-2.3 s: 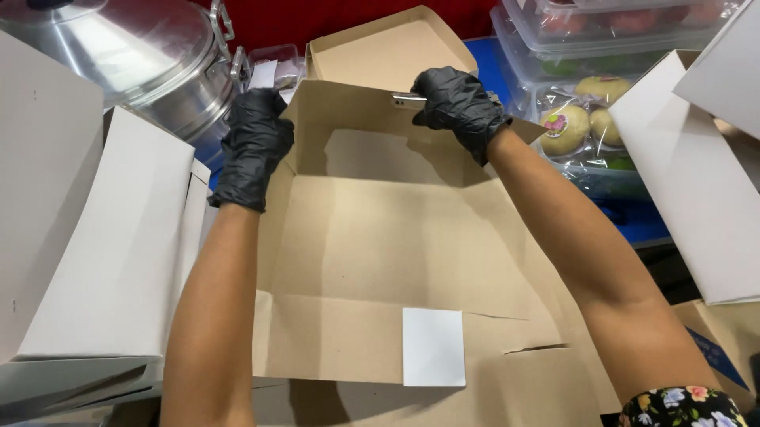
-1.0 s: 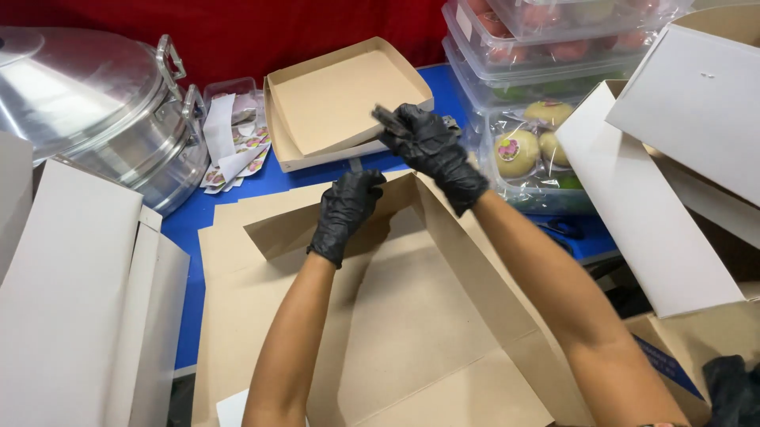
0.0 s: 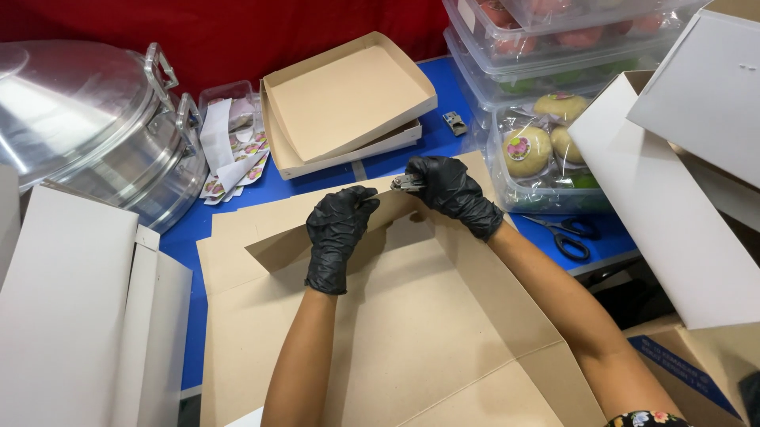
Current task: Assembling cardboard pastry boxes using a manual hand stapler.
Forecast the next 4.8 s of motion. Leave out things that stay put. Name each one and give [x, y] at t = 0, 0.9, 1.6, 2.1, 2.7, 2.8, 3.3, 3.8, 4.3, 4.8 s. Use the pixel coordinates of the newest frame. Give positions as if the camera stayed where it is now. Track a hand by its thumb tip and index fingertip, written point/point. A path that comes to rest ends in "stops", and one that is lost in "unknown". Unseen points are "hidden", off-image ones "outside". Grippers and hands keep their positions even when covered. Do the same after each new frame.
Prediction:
large brown cardboard box with white flap: [410, 320] [411, 316] [402, 319] [401, 318] [408, 318] [409, 318] [409, 318] [411, 324] [391, 327] [394, 326]
metal hand stapler: [410, 183] [404, 160] [402, 172] [383, 176] [387, 174] [387, 174] [389, 173] [391, 176] [409, 167] [426, 168]
left hand: [375, 202]/[370, 190] [371, 200]/[370, 190] [371, 204]/[370, 193] [371, 202]/[371, 194] [389, 208]/[374, 172] [388, 208]/[375, 169] [392, 194]/[379, 183] [390, 196]/[384, 183] [239, 235]/[221, 215] [253, 229]/[224, 228]
right hand: [405, 184]/[410, 175] [397, 158]/[389, 154] [386, 189]/[385, 157] [370, 195]/[373, 185] [375, 189]/[380, 177] [374, 190]/[379, 177] [379, 193]/[379, 179] [380, 190]/[384, 179] [390, 184]/[399, 178] [406, 184]/[414, 176]

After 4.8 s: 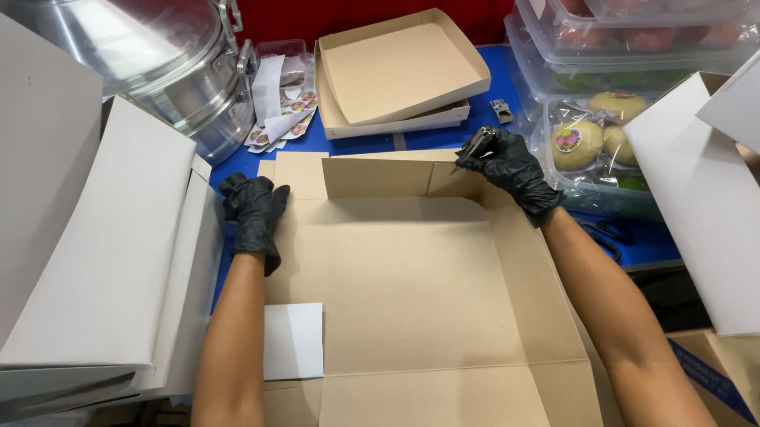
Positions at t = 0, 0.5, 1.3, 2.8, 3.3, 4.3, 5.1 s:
large brown cardboard box with white flap: [416, 297] [417, 281] [421, 286] [417, 289] [422, 280] [426, 273] [417, 277]
metal hand stapler: [475, 146] [478, 148] [475, 161] [455, 157] [362, 115] [365, 133] [346, 164]
left hand: [292, 184]/[265, 179] [334, 154]/[331, 137] [324, 169]/[318, 157] [351, 169]/[344, 158] [334, 174]/[329, 168] [336, 185]/[331, 185] [337, 185]/[330, 189]
right hand: [452, 159]/[462, 153] [453, 161]/[463, 151] [455, 180]/[464, 167] [440, 179]/[450, 165] [337, 126]/[349, 116] [350, 141]/[356, 124] [335, 186]/[335, 168]

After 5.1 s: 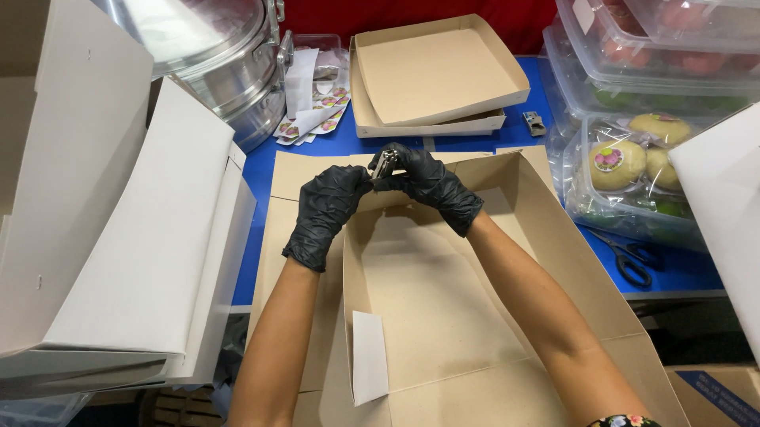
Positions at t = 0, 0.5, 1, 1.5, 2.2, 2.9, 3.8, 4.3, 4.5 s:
metal hand stapler: [384, 164] [382, 163] [385, 161] [387, 164] [456, 136] [434, 202] [437, 186] [436, 185] [453, 192]
left hand: [370, 184]/[363, 188] [384, 199]/[373, 156] [388, 192]/[377, 150] [387, 195]/[376, 170] [362, 189]/[364, 171] stops
right hand: [370, 185]/[372, 167] [370, 180]/[376, 169] [375, 178]/[376, 162] [376, 183]/[383, 170] [465, 131]/[455, 122] [442, 194]/[425, 180] [447, 173]/[432, 167] [449, 172]/[430, 161] [468, 180]/[434, 167]

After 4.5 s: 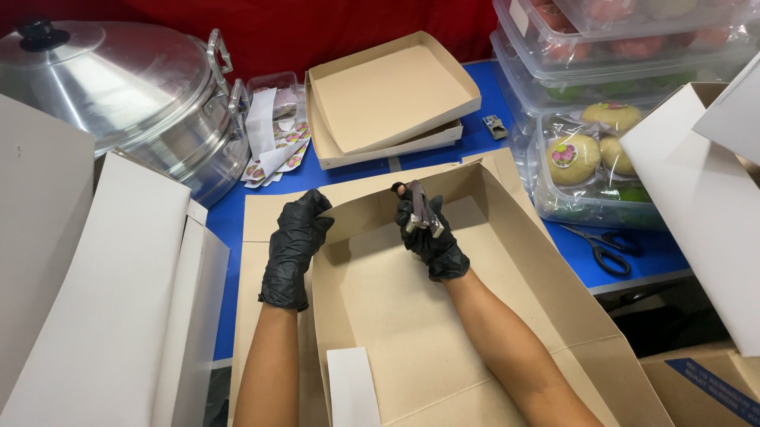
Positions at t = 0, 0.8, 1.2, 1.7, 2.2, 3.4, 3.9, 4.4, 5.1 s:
large brown cardboard box with white flap: [418, 306] [421, 308] [418, 309] [418, 310] [425, 309] [423, 303] [422, 310] [425, 311] [404, 333]
metal hand stapler: [422, 210] [387, 186] [343, 192] [333, 195] [339, 186] [361, 160] [394, 159] [406, 167] [403, 259]
left hand: [330, 217]/[330, 209] [330, 216]/[333, 205] [328, 217]/[329, 205] [329, 220]/[329, 205] [343, 217]/[331, 194] [337, 221]/[339, 186] [354, 215]/[351, 194] [336, 201]/[334, 184] [307, 336]/[280, 311]
right hand: [434, 195]/[399, 188] [374, 194]/[381, 170] [332, 212]/[321, 183] [328, 209]/[323, 194] [331, 205]/[334, 191] [351, 170]/[352, 149] [405, 148]/[397, 144] [418, 156]/[402, 151] [388, 264]/[389, 263]

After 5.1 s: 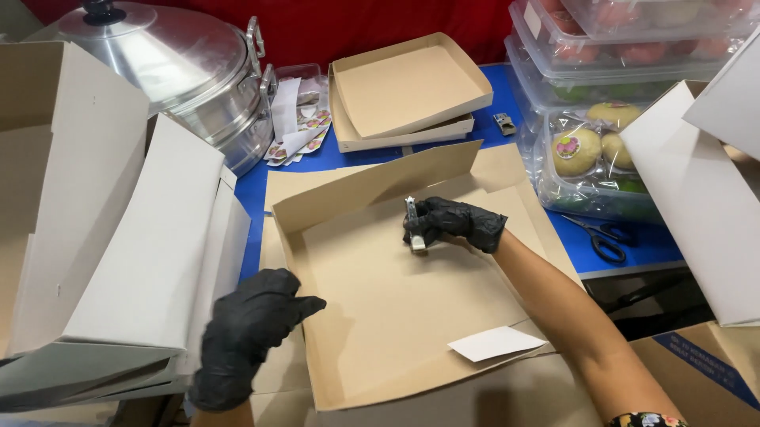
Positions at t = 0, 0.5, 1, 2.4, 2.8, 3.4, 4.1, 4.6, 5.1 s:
large brown cardboard box with white flap: [410, 291] [410, 283] [410, 275] [402, 265] [384, 278] [381, 281] [382, 278] [372, 300] [374, 298]
metal hand stapler: [413, 224] [416, 227] [491, 150] [501, 151] [448, 181] [442, 205] [434, 182] [402, 185] [406, 180]
left hand: [320, 293]/[295, 272] [416, 163]/[415, 154] [414, 163]/[416, 155] [381, 142]/[375, 129] [365, 159]/[369, 141] [361, 150]/[356, 138] [357, 149]/[361, 144] [387, 176]/[384, 166] [382, 171]/[379, 169]
right hand: [399, 227]/[400, 228] [406, 230]/[401, 231] [475, 144]/[476, 136] [490, 139]/[492, 134] [428, 190]/[436, 180] [432, 209]/[442, 203] [424, 195]/[433, 182] [405, 199]/[403, 181] [404, 198]/[409, 182]

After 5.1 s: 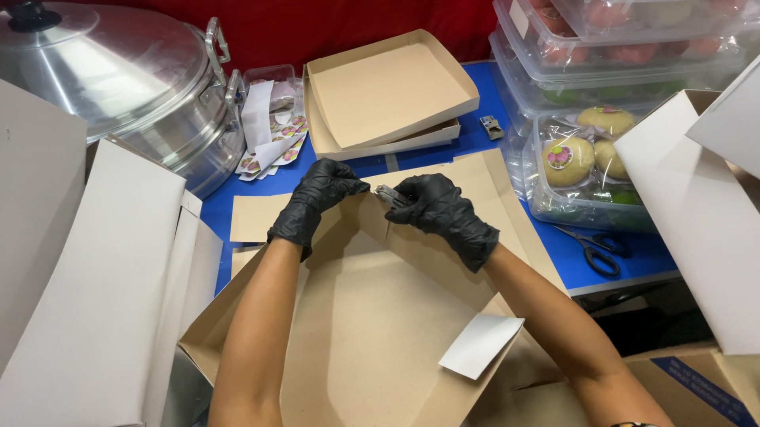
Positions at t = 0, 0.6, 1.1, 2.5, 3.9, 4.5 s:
large brown cardboard box with white flap: [362, 326] [411, 303] [455, 319] [451, 305] stops
metal hand stapler: [392, 198] [349, 174] [364, 230] [377, 249] [342, 192] [341, 189]
left hand: [366, 186]/[362, 183] [325, 187]/[321, 178] [334, 226]/[340, 222] [334, 218]/[330, 212] [330, 220]/[330, 211] [349, 217]/[329, 173]
right hand: [390, 218]/[395, 200] [359, 180]/[359, 168] [361, 228]/[358, 215] [376, 262]/[375, 248] [331, 210]/[329, 191] [336, 203]/[340, 190]

